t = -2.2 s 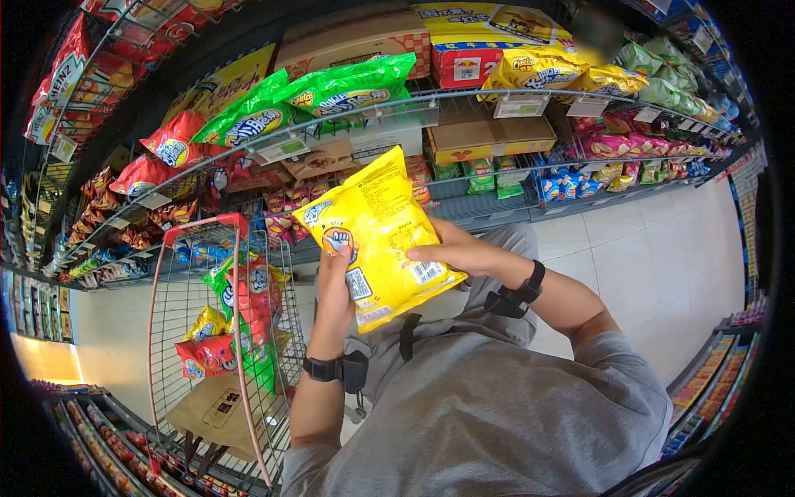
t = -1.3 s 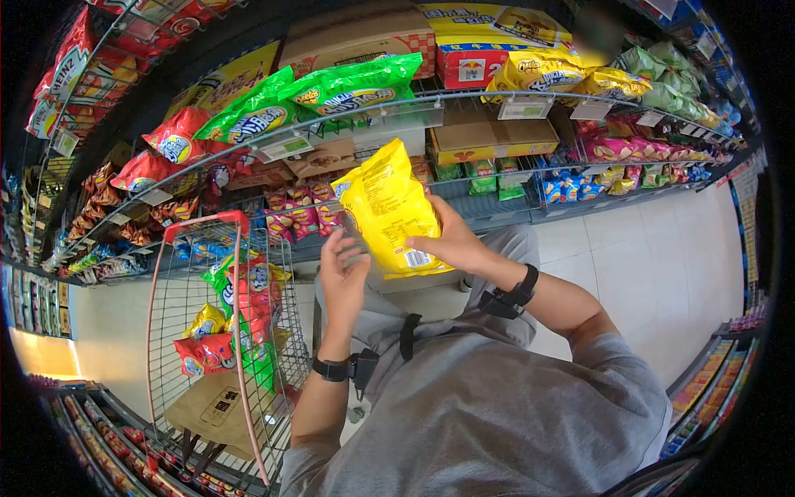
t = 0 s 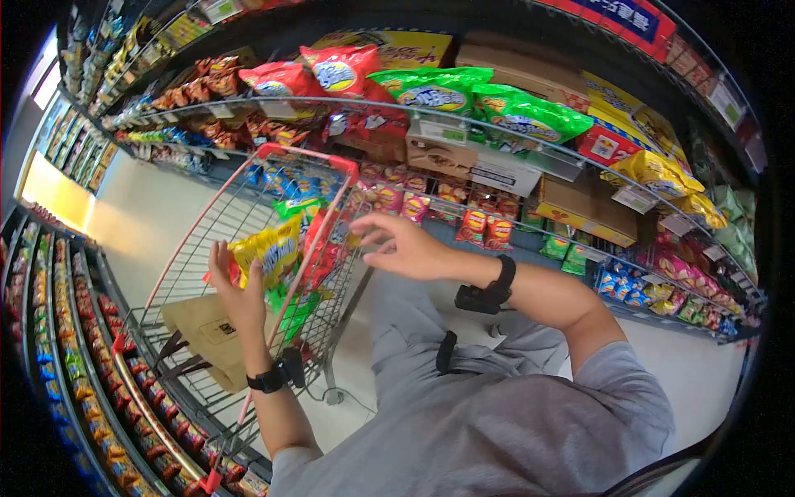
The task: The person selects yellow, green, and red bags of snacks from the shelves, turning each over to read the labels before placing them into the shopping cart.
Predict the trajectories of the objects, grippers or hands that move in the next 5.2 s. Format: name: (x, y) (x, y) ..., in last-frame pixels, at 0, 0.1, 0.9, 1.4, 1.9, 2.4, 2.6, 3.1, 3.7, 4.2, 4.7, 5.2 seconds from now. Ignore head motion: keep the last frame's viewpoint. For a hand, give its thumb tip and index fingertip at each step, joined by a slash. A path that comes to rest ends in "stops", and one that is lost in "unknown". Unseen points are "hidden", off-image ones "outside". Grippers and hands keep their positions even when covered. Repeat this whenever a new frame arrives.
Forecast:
yellow Bugles snack bag: (266, 251) (254, 261) (241, 317) stops
green Bugles snack bag: (528, 118) (528, 118) (533, 118) (576, 149) (496, 266) (489, 274) (491, 265) (479, 262) (490, 233) (458, 241) (483, 257) (470, 261)
left hand: (256, 261)/(221, 241) (267, 257)/(236, 235) (462, 278)/(468, 254) (454, 269)/(455, 237) (487, 285)/(477, 250) (472, 263)/(464, 243) (476, 273)/(464, 246) (458, 258)/(449, 243) (477, 280)/(470, 246) (454, 263)/(444, 243) (473, 289)/(462, 248) (453, 250)/(455, 241)
right hand: (368, 259)/(353, 225) (399, 247)/(387, 217) (586, 121)/(587, 118) (658, 158)/(663, 153) (555, 219)/(559, 208) (515, 256)/(509, 242) (516, 249)/(512, 236) (507, 267)/(496, 251) (502, 260)/(518, 223) (510, 269)/(520, 221) (521, 252)/(520, 225) (502, 257)/(488, 248)

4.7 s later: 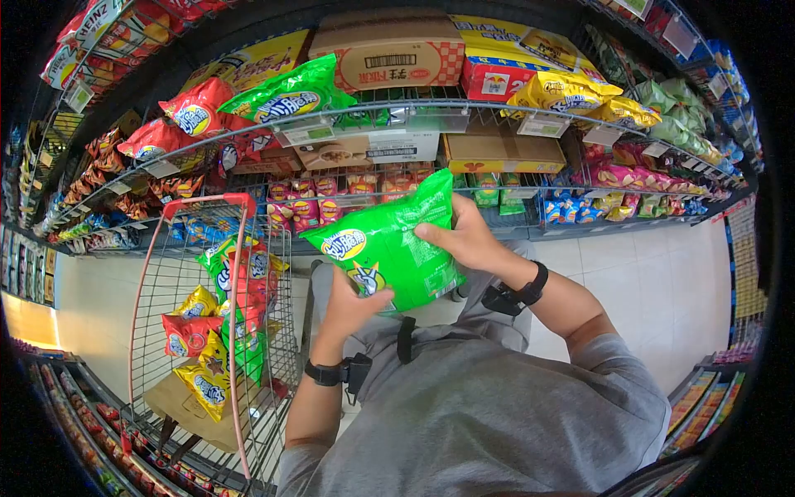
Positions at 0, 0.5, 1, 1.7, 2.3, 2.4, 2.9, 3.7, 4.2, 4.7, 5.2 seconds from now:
green Bugles snack bag: (390, 246) (383, 252) (379, 216) (177, 258) (213, 305) (224, 312) stops
green Bugles snack bag: (288, 96) (288, 96) (288, 96) (288, 96) (292, 94) (306, 83) (363, 238) (404, 240) (402, 236) (387, 222) (389, 241)
left hand: (386, 284)/(363, 246) (355, 251)/(358, 238) (349, 258)/(324, 235) (192, 293)/(162, 285) (210, 316)/(190, 301) (221, 309)/(201, 292) (351, 293)/(299, 226) (391, 259)/(368, 227) (384, 252)/(360, 225) (399, 264)/(360, 223) (384, 283)/(371, 251)
right hand: (417, 232)/(411, 203) (404, 242)/(393, 234) (393, 239)/(394, 201) (320, 187)/(307, 132) (332, 67)/(332, 56) (343, 52)/(341, 45) (416, 172)/(422, 163) (431, 224)/(425, 210) (426, 240)/(420, 219) (414, 262)/(414, 210) (433, 235)/(426, 196)

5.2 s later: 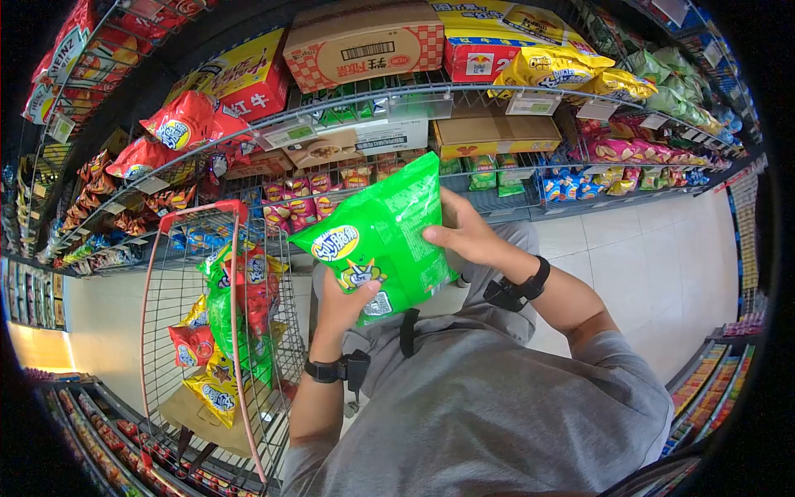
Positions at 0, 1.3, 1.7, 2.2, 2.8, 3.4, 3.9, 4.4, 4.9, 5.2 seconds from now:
green Bugles snack bag: (376, 239) (379, 241) (361, 224) (325, 240) (171, 257) (195, 230) (206, 233) stops
yellow Bugles snack bag: (549, 70) (549, 70) (549, 70) (549, 70) (549, 70) (549, 70) (549, 70) (537, 60) (448, 200) (396, 247)
left hand: (376, 281)/(361, 249) (345, 253)/(341, 238) (372, 267)/(336, 232) (341, 267)/(301, 245) (187, 286)/(167, 284) (210, 254)/(176, 247) (359, 252)/(361, 244) (395, 278)/(399, 269) (365, 258)/(364, 243) (397, 301)/(365, 241)
right hand: (420, 230)/(411, 189) (399, 245)/(398, 215) (390, 259)/(388, 207) (379, 241)/(377, 195) (330, 266)/(312, 245) (461, 187)/(449, 164) (604, 73)/(608, 53) (590, 63)/(592, 58) (543, 153)/(554, 147) (464, 214)/(470, 204)

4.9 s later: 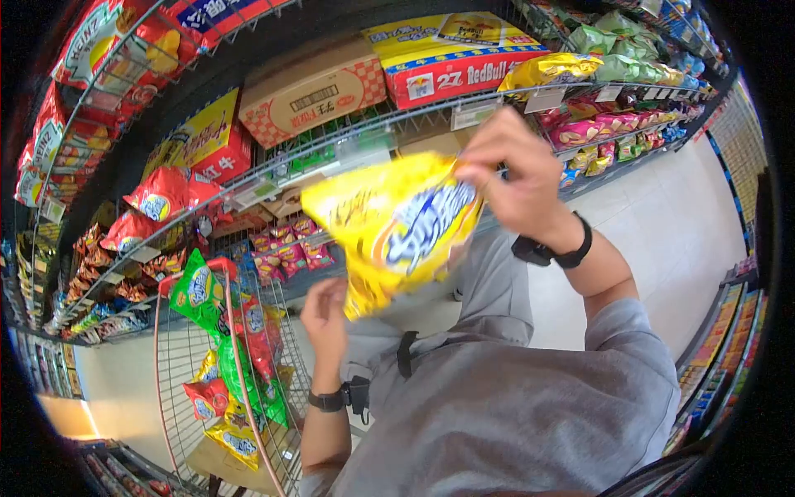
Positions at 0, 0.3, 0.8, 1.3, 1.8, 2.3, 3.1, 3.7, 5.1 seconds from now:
yellow Bugles snack bag: (397, 230) (365, 280) (369, 284) (359, 275) (369, 249) (328, 253) (378, 277) (374, 273) (244, 281)
left hand: (341, 294)/(338, 281) (368, 330)/(333, 281) (373, 315)/(343, 288) (347, 295)/(335, 281) (339, 284)/(315, 266) (356, 288)/(321, 268) (373, 315)/(356, 288) (372, 305)/(350, 280) (261, 329)/(219, 320)
right hand: (463, 170)/(471, 161) (406, 242)/(408, 232) (400, 242)/(392, 231) (393, 239)/(379, 204) (384, 261)/(382, 239) (381, 314)/(361, 269) (395, 246)/(385, 226) (394, 244)/(385, 224) (315, 351)/(272, 309)

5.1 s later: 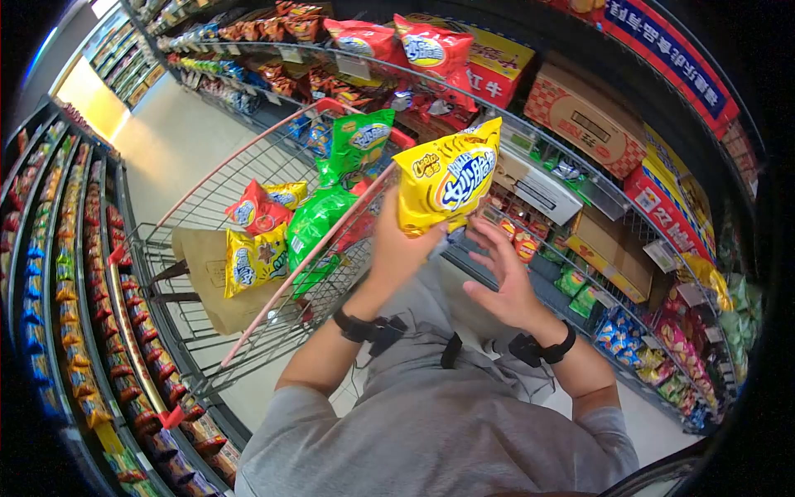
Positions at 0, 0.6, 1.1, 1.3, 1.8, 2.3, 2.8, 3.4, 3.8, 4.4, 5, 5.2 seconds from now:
yellow Bugles snack bag: (447, 178) (252, 207) (268, 257) stops
yellow Bugles snack bag: (708, 280) (708, 280) (708, 280) (708, 280) (704, 277) (711, 263) (665, 253) (516, 261) (501, 272) (510, 269) (531, 258) (537, 250)
left hand: (447, 227)/(416, 182) (255, 237)/(233, 206) (448, 232)/(460, 207) (550, 266)/(565, 243) unknown
right hand: (469, 286)/(478, 225) (484, 276)/(485, 237) (613, 274)/(622, 254) (694, 295)/(706, 283) (714, 294)/(726, 282) (742, 274)/(744, 269) (695, 256)/(698, 257) (569, 254)/(582, 229) (541, 287)/(545, 258) (546, 292)/(548, 266) (551, 283)/(555, 265) (552, 278)/(561, 259)

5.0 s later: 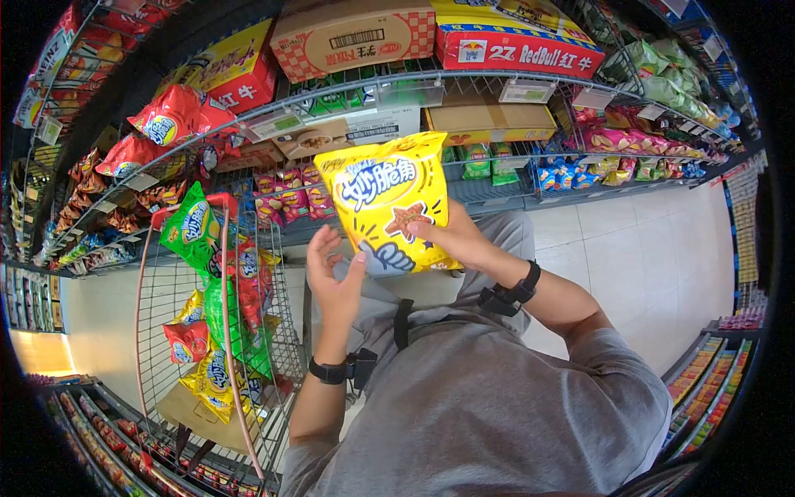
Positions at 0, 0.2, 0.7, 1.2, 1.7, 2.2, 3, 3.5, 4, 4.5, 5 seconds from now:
yellow Bugles snack bag: (391, 205) (390, 194) (326, 210) (377, 244) (382, 232) (369, 232) (327, 206) (252, 235) (176, 315) (175, 302) (175, 302)
red Bugles snack bag: (168, 118) (168, 118) (168, 118) (168, 118) (168, 118) (168, 118) (168, 118) (168, 118) (168, 118) (161, 122) (368, 281)
left hand: (365, 256)/(333, 228) (375, 264)/(365, 240) (359, 257)/(327, 235) (375, 289)/(357, 252) (369, 266)/(347, 237) (343, 247)/(337, 231) (341, 244)/(296, 222) (238, 288)/(203, 272) (176, 345)/(150, 342) (223, 330)/(203, 318) (335, 322)/(313, 242)
right hand: (409, 228)/(406, 203) (406, 224)/(407, 193) (399, 296)/(371, 239) (412, 253)/(398, 204) (408, 232)/(396, 205) (397, 235)/(384, 227) (371, 277)/(354, 222) (257, 260)/(243, 221) (162, 108)/(163, 72) (161, 84)/(163, 82) (372, 209)/(374, 201)

